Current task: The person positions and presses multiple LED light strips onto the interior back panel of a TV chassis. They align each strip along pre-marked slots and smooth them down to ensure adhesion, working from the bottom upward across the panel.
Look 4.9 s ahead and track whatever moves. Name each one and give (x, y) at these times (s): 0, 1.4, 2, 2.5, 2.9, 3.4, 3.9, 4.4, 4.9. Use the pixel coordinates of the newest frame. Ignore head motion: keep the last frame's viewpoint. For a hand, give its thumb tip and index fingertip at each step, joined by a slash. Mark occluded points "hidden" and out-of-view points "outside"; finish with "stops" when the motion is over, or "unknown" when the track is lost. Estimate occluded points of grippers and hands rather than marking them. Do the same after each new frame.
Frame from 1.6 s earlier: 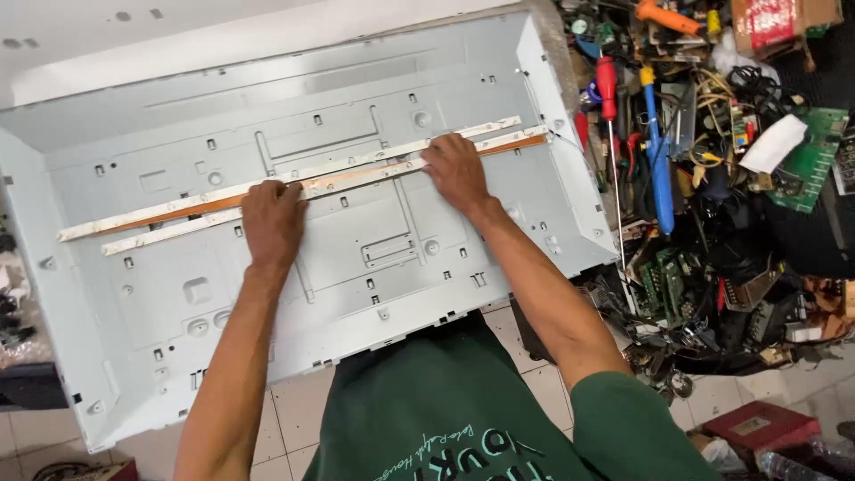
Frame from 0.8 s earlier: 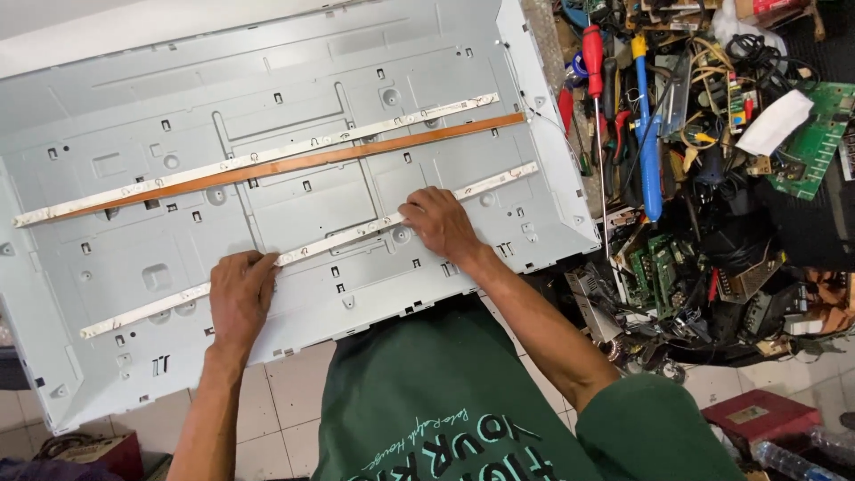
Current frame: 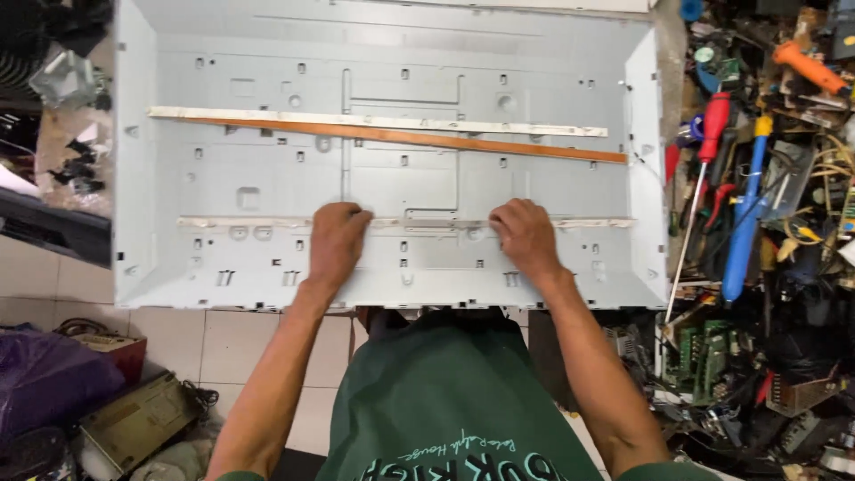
white LED strip: (405, 223) (406, 241) (407, 241) (391, 244) (386, 204) (422, 189) (391, 240) (392, 241) (411, 241)
left hand: (366, 218)/(371, 217) (345, 242)/(347, 233) (344, 241)/(347, 234) (316, 239)/(314, 238) (330, 183)/(325, 143) (425, 213)/(433, 173) (405, 248)/(412, 237) (408, 246)/(413, 237) (420, 244)/(426, 237)
right hand: (487, 220)/(493, 222) (480, 247)/(482, 240) (478, 246)/(482, 239) (474, 245)/(481, 239) (436, 232)/(449, 226) (552, 257)/(556, 246) (629, 262)/(636, 247) (610, 249)/(611, 239) (619, 243)/(618, 236)

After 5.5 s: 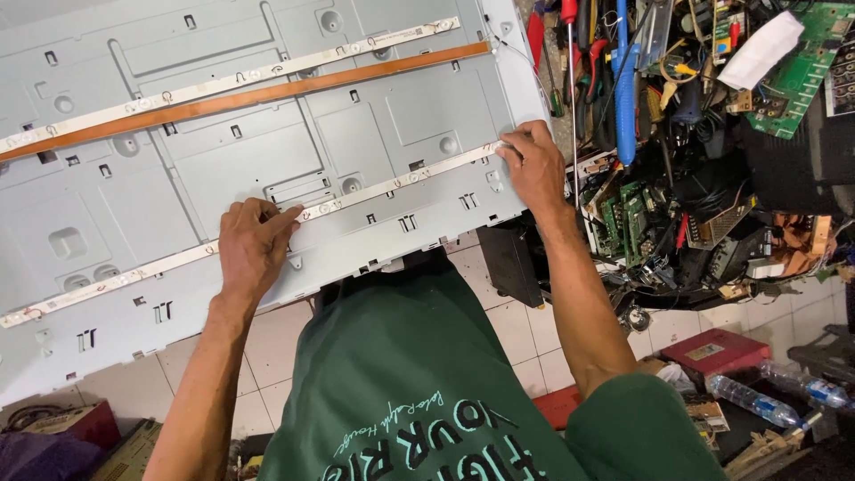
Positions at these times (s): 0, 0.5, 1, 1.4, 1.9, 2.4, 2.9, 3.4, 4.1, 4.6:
white LED strip: (278, 220) (271, 225) (269, 226) stops
left hand: (293, 221)/(300, 212) (290, 221)/(298, 212) (288, 222)/(292, 214) (264, 227)/(266, 224) (275, 222)/(275, 218) (280, 221)/(279, 213) (345, 201)/(340, 199) stops

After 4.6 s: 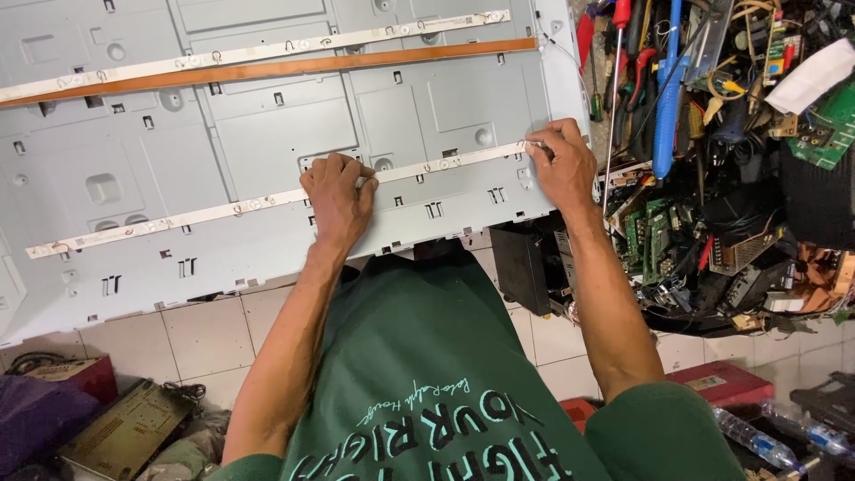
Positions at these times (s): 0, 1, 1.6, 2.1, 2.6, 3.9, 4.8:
left hand: (375, 181)/(369, 177) (375, 180)/(370, 177) (376, 180)/(370, 178) (374, 180)/(370, 177) (373, 180)/(369, 178) (244, 204)/(241, 194) (224, 213)/(229, 208)
right hand: (531, 146)/(529, 142) (531, 143)/(529, 145) (540, 144)/(528, 140) (539, 160)/(541, 120) (515, 180)/(524, 134) (397, 168)/(396, 176) (315, 192)/(319, 191)

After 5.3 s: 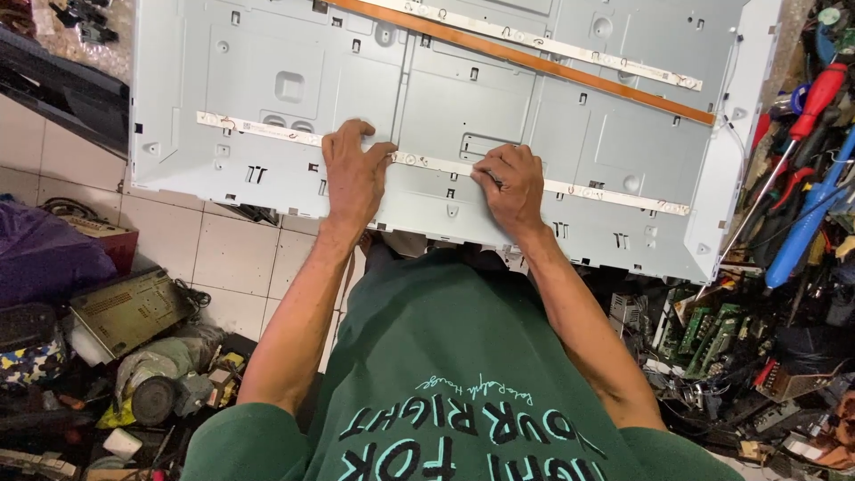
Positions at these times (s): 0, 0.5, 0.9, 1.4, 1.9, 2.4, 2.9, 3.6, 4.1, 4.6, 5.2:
white LED strip: (434, 164) (428, 164) (432, 164) (427, 165) (425, 166) (425, 165) (429, 164) (424, 163) (426, 164) (428, 164) (452, 167)
left hand: (386, 153)/(390, 152) (383, 152)/(388, 149) (333, 182)/(315, 147) (312, 180)/(286, 147) (342, 190)/(307, 147) (329, 226)/(296, 138) (324, 221)/(298, 137) (341, 231)/(307, 136) stops
right hand: (472, 169)/(476, 171) (468, 168)/(472, 173) (469, 171)/(472, 173) (469, 172)/(473, 175) (470, 172)/(473, 175) (471, 171)/(473, 173) (471, 168)/(476, 172) (468, 170)/(472, 172) (468, 172)/(474, 175) (592, 245)/(644, 188) (570, 274)/(638, 198)

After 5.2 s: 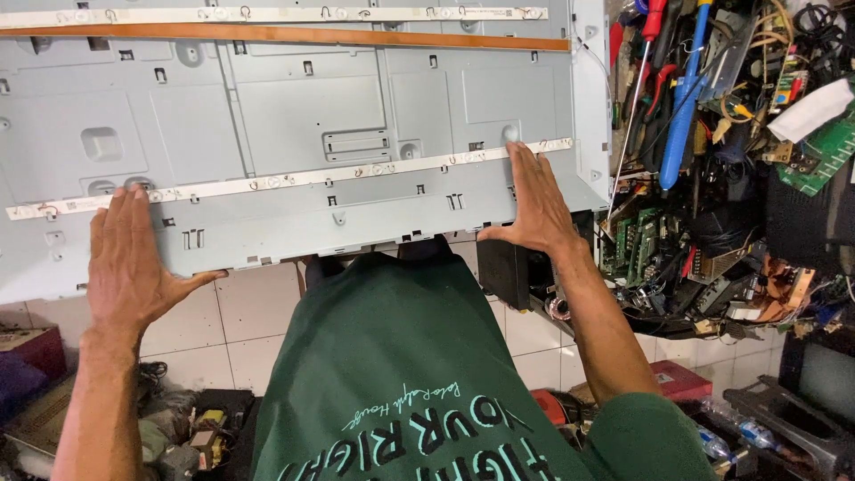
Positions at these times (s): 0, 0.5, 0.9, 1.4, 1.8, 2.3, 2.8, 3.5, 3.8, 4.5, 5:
white LED strip: (314, 176) (314, 177) (314, 178) (320, 175) (333, 174) (333, 172) (328, 174) (325, 176) (325, 176) (321, 177) (319, 180)
left hand: (220, 279)/(137, 189) (222, 279)/(136, 188) (223, 281)/(138, 189) (219, 277)/(140, 187) (220, 279)/(147, 188) (220, 278)/(154, 189) (222, 276)/(147, 189) (221, 278)/(152, 204) (222, 275)/(155, 198) stops
right hand: (476, 241)/(513, 147) (477, 240)/(508, 147) (477, 241)/(509, 149) (471, 241)/(505, 150) (505, 214)/(504, 152) (488, 227)/(513, 153) (510, 212)/(505, 152) (510, 209)/(507, 152) (471, 227)/(492, 155) (441, 230)/(429, 161) (445, 218)/(422, 162)

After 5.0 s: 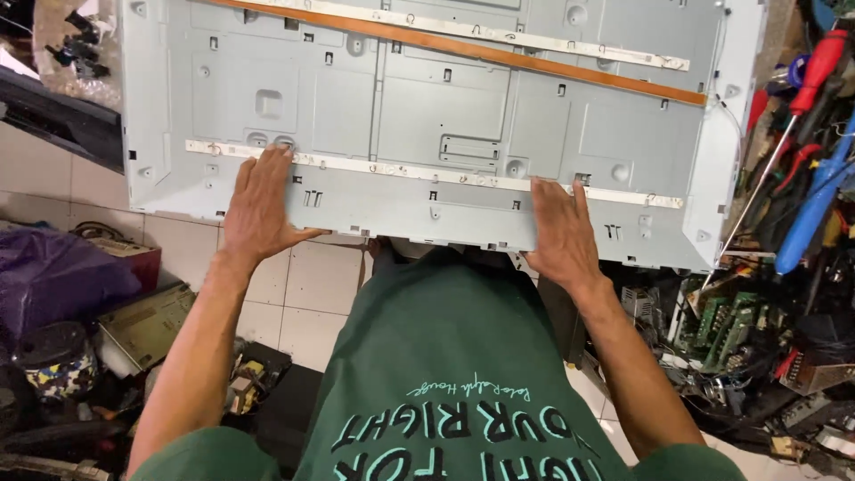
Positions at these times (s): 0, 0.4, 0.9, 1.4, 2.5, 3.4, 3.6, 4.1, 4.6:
white LED strip: (430, 174) (425, 173) (426, 175) (431, 173) (461, 175) (442, 174) stops
left hand: (328, 232)/(293, 152) (326, 231)/(292, 152) (317, 237)/(295, 161) (592, 302)/(613, 210) (613, 271)/(633, 207) (612, 270)/(624, 206) (614, 269)/(620, 210) (618, 275)/(625, 203) (596, 271)/(603, 198)
right hand: (533, 240)/(530, 179) (529, 237)/(527, 180) (500, 268)/(533, 194) (622, 237)/(705, 184) (694, 218)/(683, 198) (672, 214)/(674, 182) (672, 215)/(677, 181) (617, 221)/(630, 184) (667, 216)/(682, 188)

